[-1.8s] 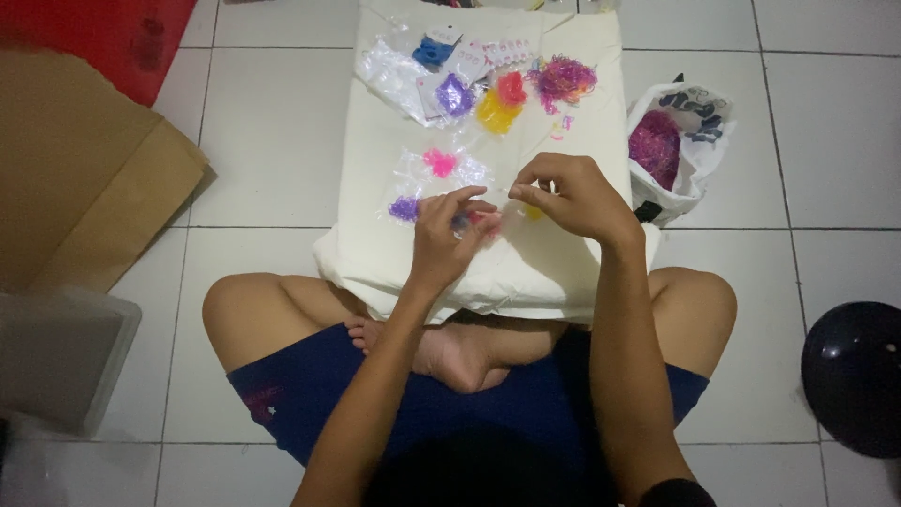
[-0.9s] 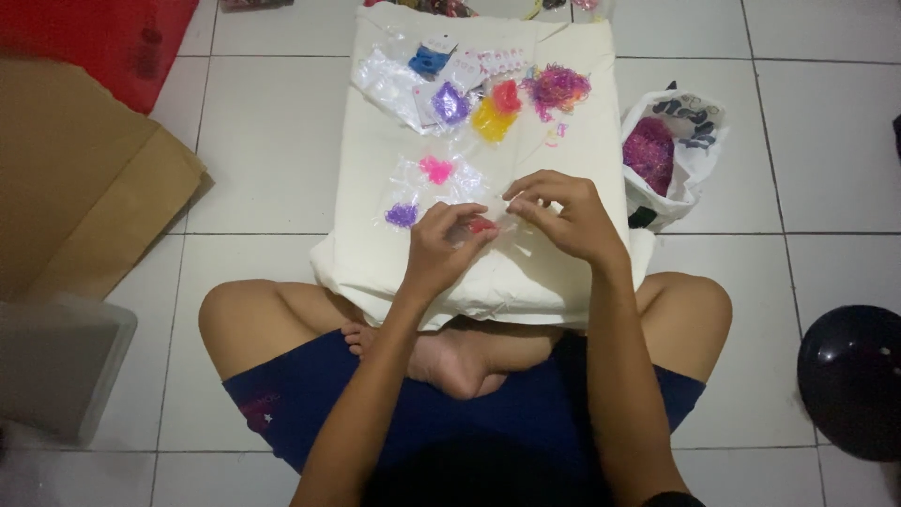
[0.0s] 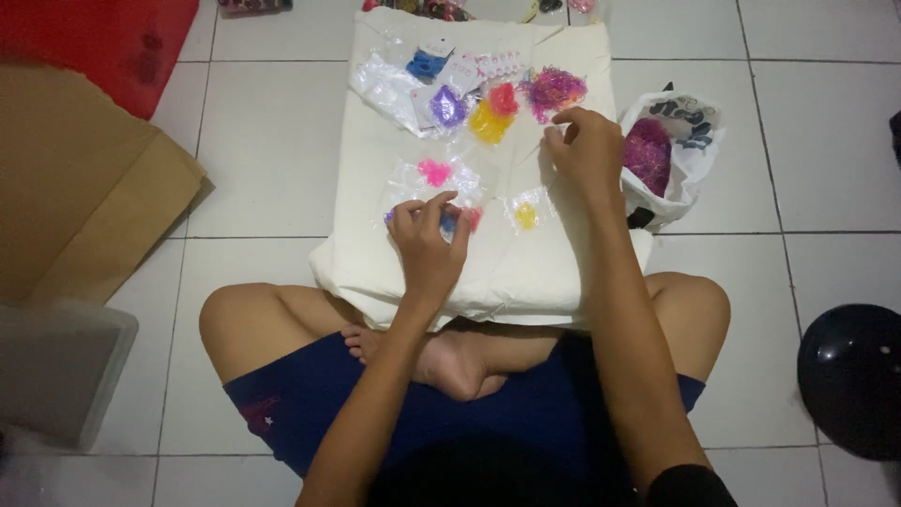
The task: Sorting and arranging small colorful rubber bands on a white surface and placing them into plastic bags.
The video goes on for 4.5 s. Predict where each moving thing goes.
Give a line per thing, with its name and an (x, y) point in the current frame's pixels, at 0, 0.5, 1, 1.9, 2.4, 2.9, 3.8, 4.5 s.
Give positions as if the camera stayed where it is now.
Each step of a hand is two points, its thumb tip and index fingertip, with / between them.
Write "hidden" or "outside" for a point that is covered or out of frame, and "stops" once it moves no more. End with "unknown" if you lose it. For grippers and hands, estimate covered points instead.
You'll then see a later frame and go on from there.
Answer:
small clear bag of yellow rubber bands: (525, 215) (525, 215) (529, 215) (507, 236) (497, 231) (498, 237) (515, 239) (514, 229)
left hand: (472, 211)/(456, 195) (510, 239)/(515, 215) (513, 247)/(520, 233) (516, 245)/(501, 212) (501, 232)/(491, 209) (504, 236)/(497, 213) (504, 234)/(498, 217) (497, 231)/(487, 222)
right hand: (553, 133)/(555, 125) (560, 140)/(555, 138) (573, 180)/(571, 177) (556, 196)/(551, 196) (565, 195)/(554, 189) (540, 205)/(537, 201) (542, 204)/(538, 199) (537, 218)/(549, 189)

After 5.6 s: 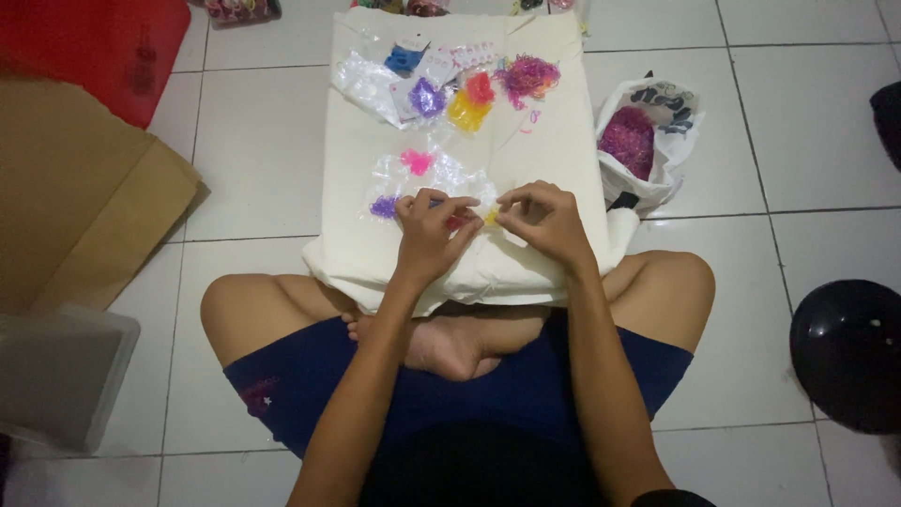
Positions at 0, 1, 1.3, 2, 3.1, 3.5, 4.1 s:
small clear bag of yellow rubber bands: (490, 217) (496, 212) (498, 203) (506, 219) (509, 234) (506, 227) (506, 227)
right hand: (496, 218)/(502, 205) (510, 203)/(512, 185) (510, 204)/(512, 187) (510, 217)/(518, 192) (537, 136)/(534, 131) (548, 122)/(539, 120) (530, 107)/(526, 106)

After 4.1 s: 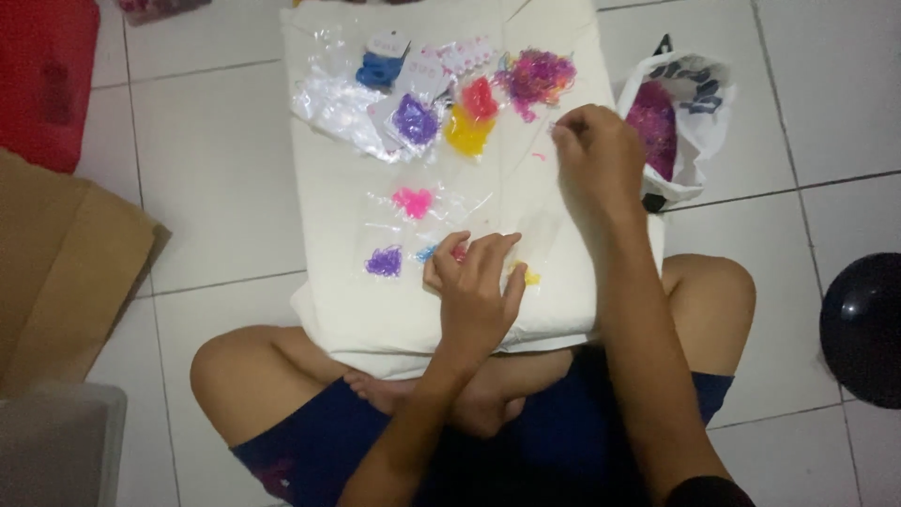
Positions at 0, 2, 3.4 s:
left hand: (521, 266)/(519, 238) (262, 497)/(262, 498) (423, 217)/(439, 186)
right hand: (562, 139)/(557, 135) (582, 162)/(578, 166) (553, 185)/(553, 183)

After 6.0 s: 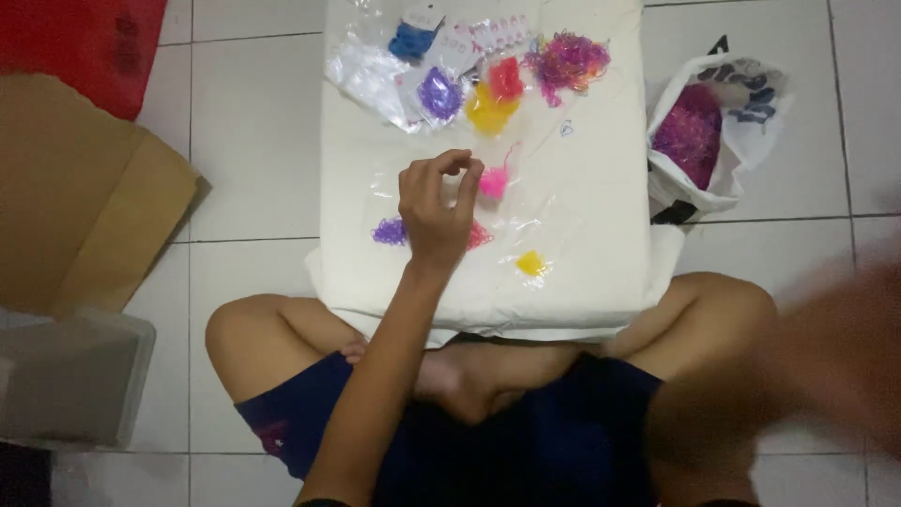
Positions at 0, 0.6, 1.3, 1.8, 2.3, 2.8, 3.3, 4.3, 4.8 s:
small clear bag of blue rubber bands: (438, 236) (438, 236) (438, 236) (438, 236) (440, 231) (449, 202) (471, 205) (465, 186) (470, 198)
small clear bag of pink rubber bands: (493, 182) (469, 171) (425, 170) (403, 178) stops
left hand: (482, 168)/(471, 158) (459, 156)/(449, 141) (426, 140)/(415, 120) (397, 225)/(352, 197) (462, 238)/(427, 215) (453, 195)/(433, 187) (474, 188)/(457, 175) (472, 197)/(449, 171) (476, 203)/(459, 178)
right hand: (842, 221)/(836, 164) (565, 143)/(570, 139) (586, 135)/(589, 134) (541, 123)/(540, 126) (512, 143)/(516, 142) (510, 140)/(512, 139) (518, 146)/(519, 149) (493, 183)/(489, 166) (491, 192)/(484, 187)

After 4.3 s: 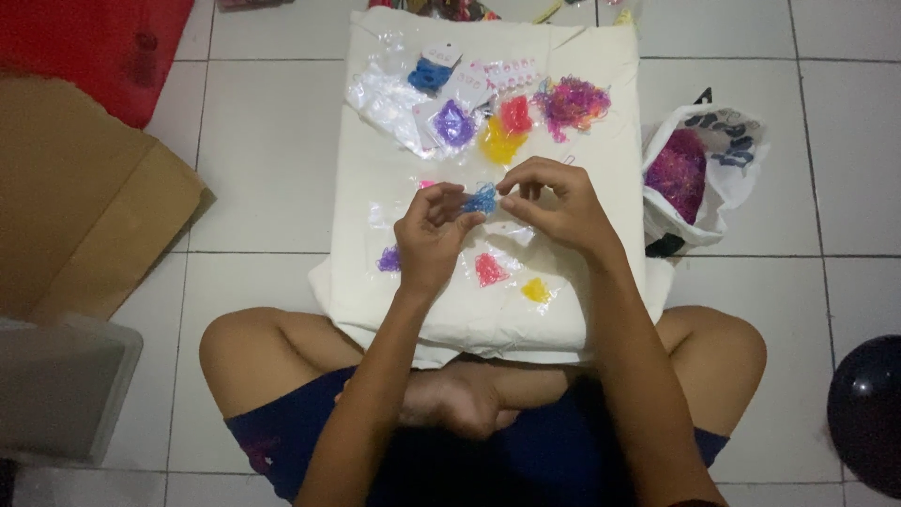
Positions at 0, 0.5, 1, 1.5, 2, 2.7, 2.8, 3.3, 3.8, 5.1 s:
small clear bag of blue rubber bands: (480, 201) (484, 213) (480, 205) (471, 221) (485, 224) stops
small clear bag of purple rubber bands: (389, 259) (389, 259) (389, 259) (389, 259) (389, 259) (404, 259) (434, 243) (498, 208) (498, 209) (472, 185)
left hand: (482, 214)/(461, 188) (487, 219)/(472, 194) (473, 207)/(459, 183) (471, 198)/(462, 167) (412, 221)/(392, 215) (418, 233)/(395, 215) (446, 223)/(425, 201) (506, 177)/(498, 163) (509, 184)/(502, 163) (458, 169)/(462, 152)
right hand: (504, 201)/(501, 184) (501, 209)/(495, 204) (582, 161)/(575, 150) (573, 162)/(571, 157) (576, 157)/(573, 155) (567, 149)/(566, 142) (562, 148)/(562, 143) (555, 155)/(555, 150) (555, 153)/(541, 144) (600, 150)/(603, 137)

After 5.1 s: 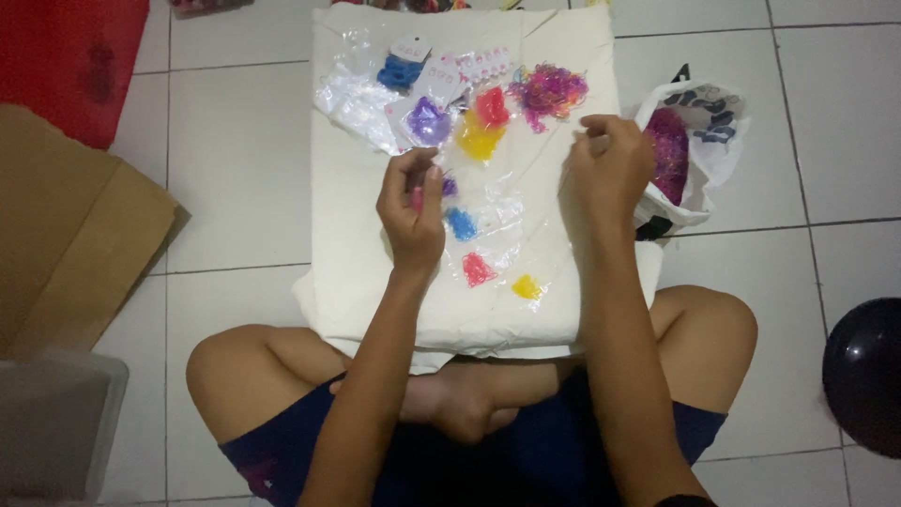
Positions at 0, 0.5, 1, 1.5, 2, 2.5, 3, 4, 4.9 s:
small clear bag of pink rubber bands: (417, 199) (417, 199) (417, 199) (417, 199) (417, 199) (421, 195) (465, 192) (459, 196) (472, 189)
small clear bag of purple rubber bands: (446, 186) (433, 190) (411, 190) (366, 249) (372, 249) hidden hidden hidden hidden
left hand: (432, 169)/(435, 152) (418, 174)/(412, 153) (401, 177)/(388, 154) (372, 230)/(354, 204) (370, 222)/(345, 199) (423, 182)/(407, 174) (455, 186)/(446, 186) (459, 195)/(452, 186) (465, 205)/(454, 189)
right hand: (577, 140)/(579, 126) (552, 136)/(549, 136) (553, 151)/(556, 143) (557, 161)/(549, 148) (561, 157)/(563, 145) (554, 156)/(552, 157) (509, 164)/(509, 172) (515, 167)/(503, 168) (491, 187)/(488, 187)

